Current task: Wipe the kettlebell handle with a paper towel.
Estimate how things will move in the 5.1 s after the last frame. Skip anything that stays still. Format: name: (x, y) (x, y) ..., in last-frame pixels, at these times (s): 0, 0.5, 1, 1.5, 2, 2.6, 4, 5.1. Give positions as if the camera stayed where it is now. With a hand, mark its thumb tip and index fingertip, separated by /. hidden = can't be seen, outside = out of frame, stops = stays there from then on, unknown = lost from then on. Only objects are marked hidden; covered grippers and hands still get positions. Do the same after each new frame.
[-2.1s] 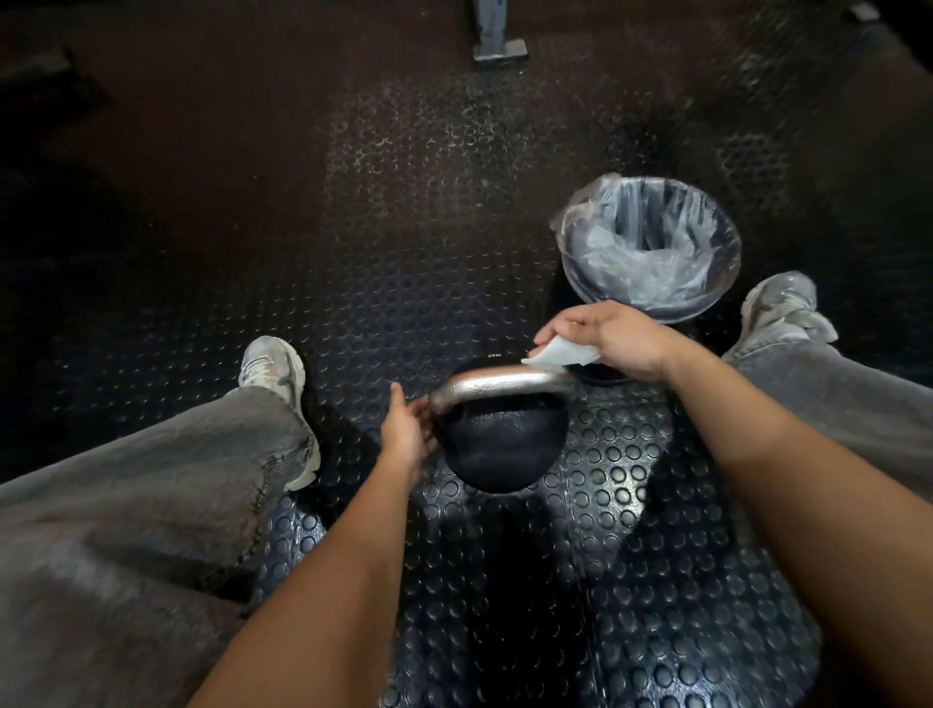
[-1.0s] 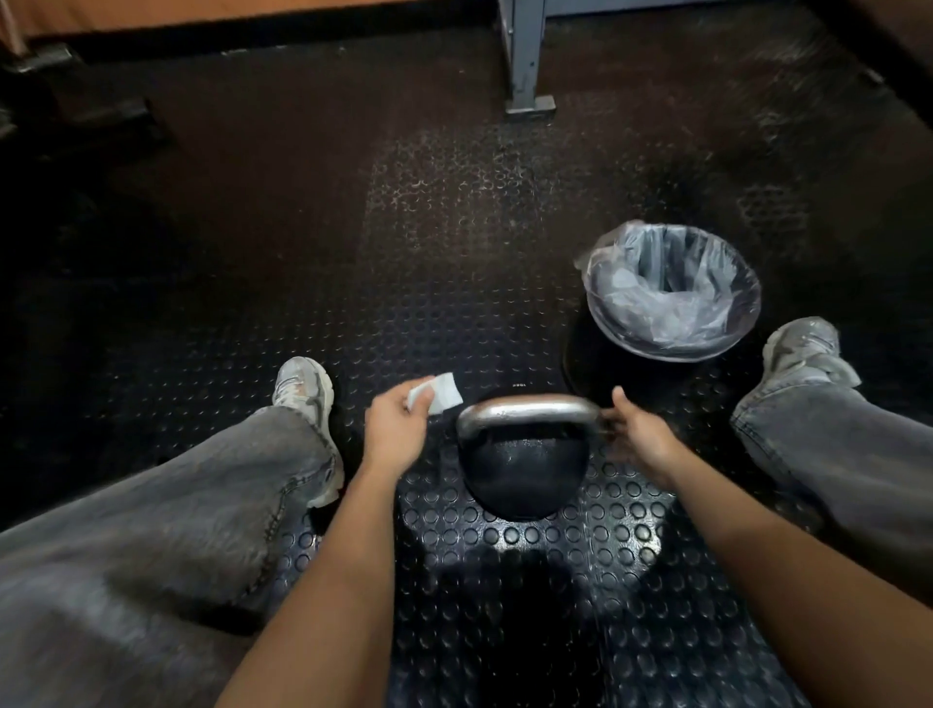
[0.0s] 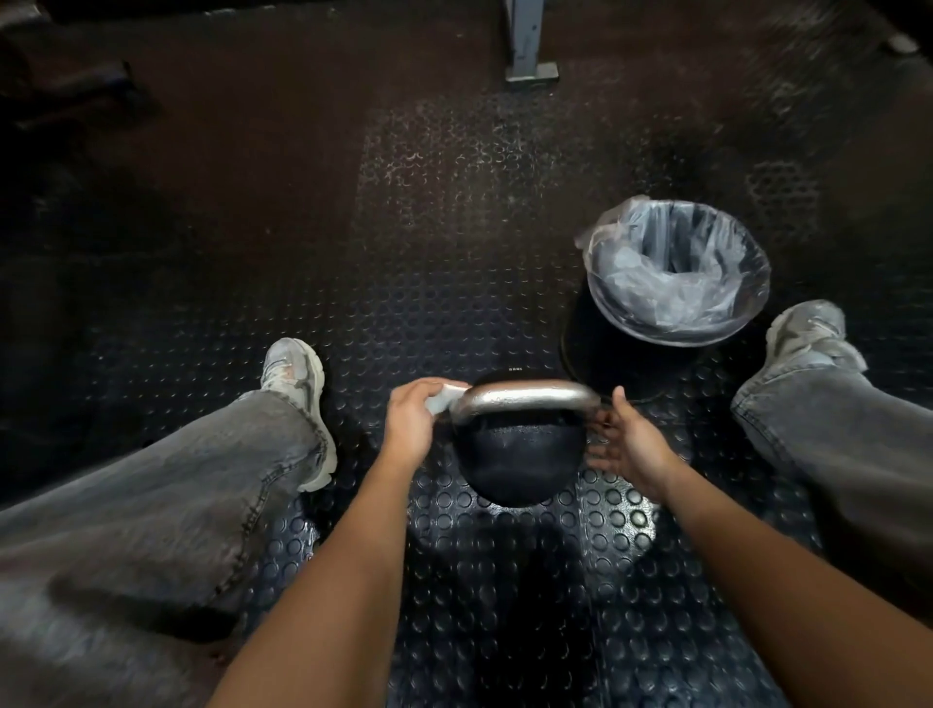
folded white paper towel: (445, 397) (447, 393) (466, 383) (462, 386) (450, 391) (452, 382) (446, 407) (449, 399)
left hand: (434, 394)/(462, 395) (438, 380)/(462, 381) (462, 363)/(486, 376) (457, 369)/(477, 380) (447, 376)/(475, 388) (442, 360)/(471, 375) (446, 390)/(466, 400) (447, 386)/(473, 397)

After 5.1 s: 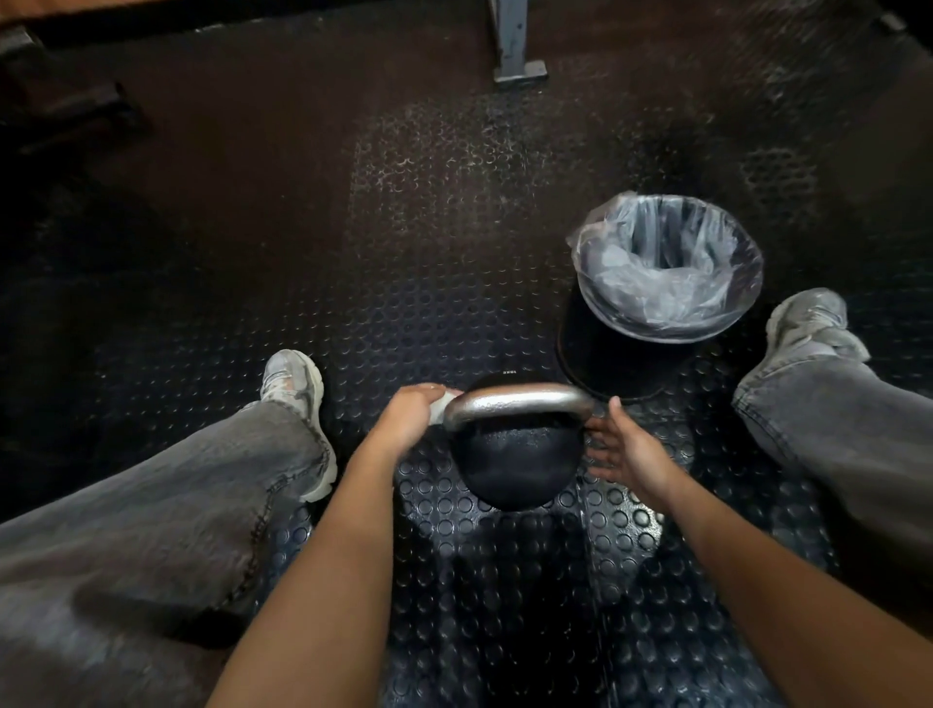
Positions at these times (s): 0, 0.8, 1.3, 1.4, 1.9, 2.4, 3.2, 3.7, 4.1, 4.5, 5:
folded white paper towel: (442, 406) (438, 394) (451, 387) (439, 404) (441, 402) (451, 393) (491, 380) (503, 332) (600, 335) (594, 435) (594, 425)
left hand: (440, 393)/(465, 403) (428, 375)/(454, 379) (446, 367)/(471, 377) (436, 381)/(451, 399) (441, 375)/(454, 394) (450, 367)/(463, 386) (493, 353)/(513, 373) (486, 312)/(518, 306) (422, 307)/(447, 308) (422, 399)/(452, 416) (413, 410)/(461, 422)
right hand: (612, 399)/(580, 420) (612, 398)/(580, 421) (610, 399)/(581, 421) (610, 398)/(581, 420) (612, 401)/(581, 421) (612, 401)/(582, 423) (611, 399)/(581, 426) (517, 337)/(525, 317) (607, 337)/(609, 338) (596, 439)/(583, 420) (595, 431)/(597, 400)

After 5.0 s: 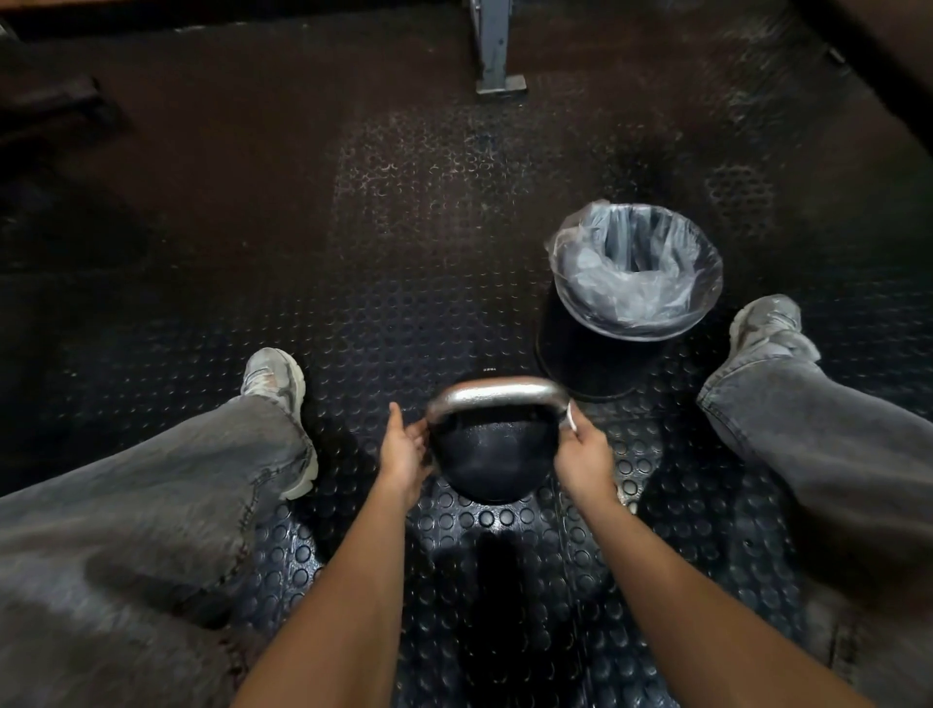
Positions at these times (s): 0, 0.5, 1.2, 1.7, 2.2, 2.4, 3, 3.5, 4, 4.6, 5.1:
folded white paper towel: (569, 418) (567, 414) (549, 384) (544, 384) (553, 386) (564, 404) (563, 391) (560, 392) (566, 401) (567, 404) (564, 424)
right hand: (570, 423)/(572, 395) (571, 429)/(576, 387) (564, 417)/(550, 363) (560, 417)/(547, 363) (564, 418)/(553, 364) (570, 439)/(569, 379) (579, 425)/(568, 372) (576, 421)/(568, 372) (575, 433)/(573, 381) (575, 426)/(577, 384) (571, 429)/(569, 401)

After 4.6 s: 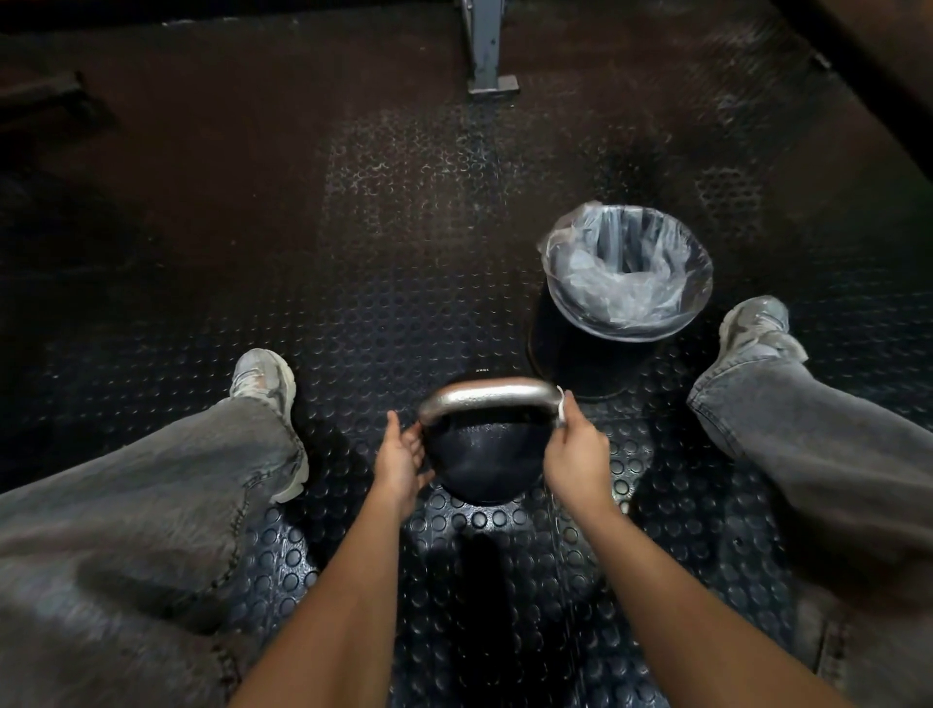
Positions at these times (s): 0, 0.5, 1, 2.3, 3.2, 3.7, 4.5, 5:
folded white paper towel: (560, 406) (557, 426) (549, 391) (495, 385) (548, 384) (542, 383) (555, 396) (555, 395)
right hand: (568, 427)/(570, 385) (564, 430)/(562, 403) (563, 428)/(554, 373) (526, 416)/(491, 366) (560, 403)/(551, 369) (556, 408)/(542, 365) (569, 430)/(560, 380) (567, 428)/(580, 360)

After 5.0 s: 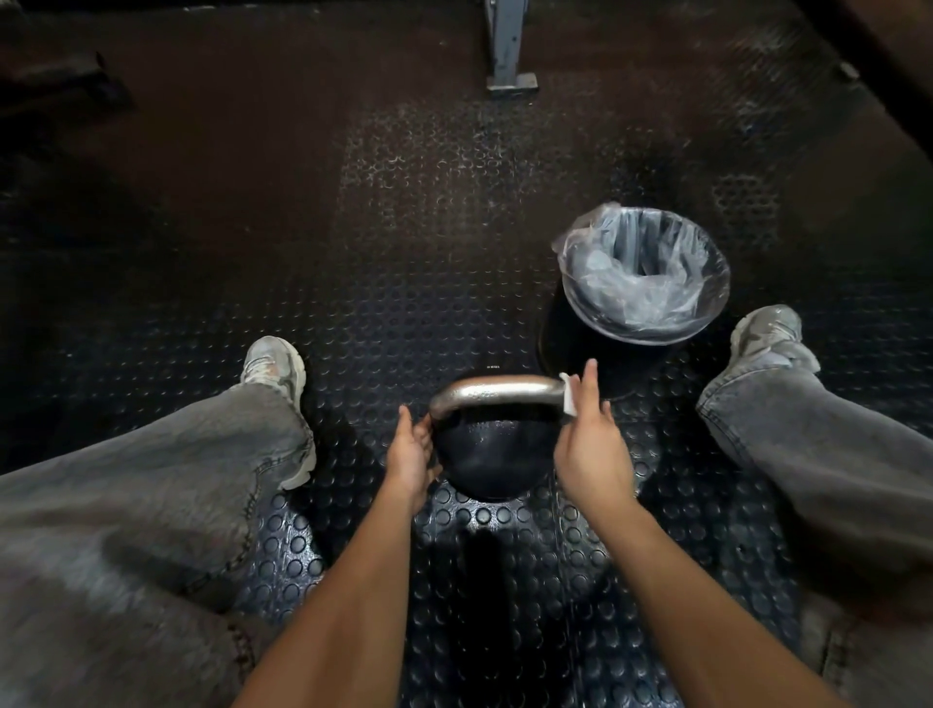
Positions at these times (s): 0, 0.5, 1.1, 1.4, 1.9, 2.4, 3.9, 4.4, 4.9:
folded white paper towel: (567, 394) (575, 405) (574, 415) (528, 396) (516, 396) (515, 393) (430, 439) (432, 418) (433, 425)
left hand: (404, 409)/(442, 414) (403, 409)/(443, 414) (402, 408)/(441, 415) (403, 408)/(442, 415) (405, 409)/(443, 415) (403, 399)/(445, 410) (426, 441)/(430, 428) (431, 431)/(425, 408) (434, 441)/(428, 417)
right hand: (578, 428)/(594, 361) (579, 426)/(601, 371) (575, 424)/(610, 389) (540, 429)/(523, 368) (535, 432)/(509, 373) (532, 422)/(509, 361) (591, 404)/(556, 414) (592, 404)/(560, 423) (592, 411)/(560, 429)

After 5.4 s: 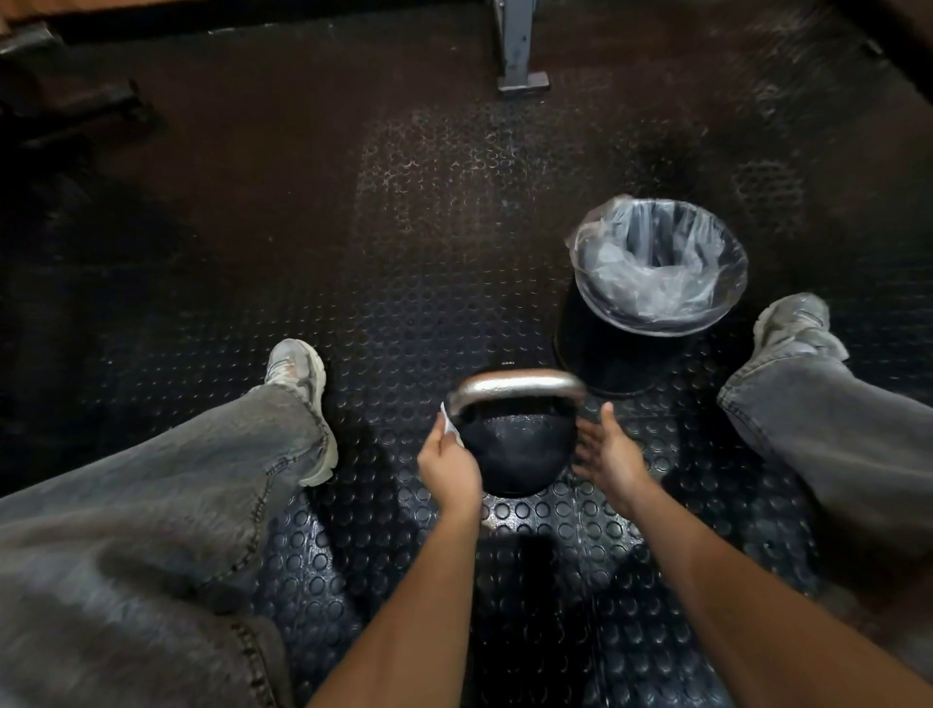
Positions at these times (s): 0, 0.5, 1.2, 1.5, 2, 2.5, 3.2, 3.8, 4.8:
folded white paper towel: (449, 423) (443, 412) (455, 377) (444, 405) (445, 401) (453, 389) (451, 409) (445, 408) (449, 421)
left hand: (449, 432)/(445, 413) (442, 418)/(439, 398) (454, 408)/(457, 377) (444, 416)/(442, 391) (448, 415)/(416, 381) (452, 402)/(427, 364) (457, 423)/(433, 386) (449, 417)/(418, 384) (445, 421)/(420, 399)

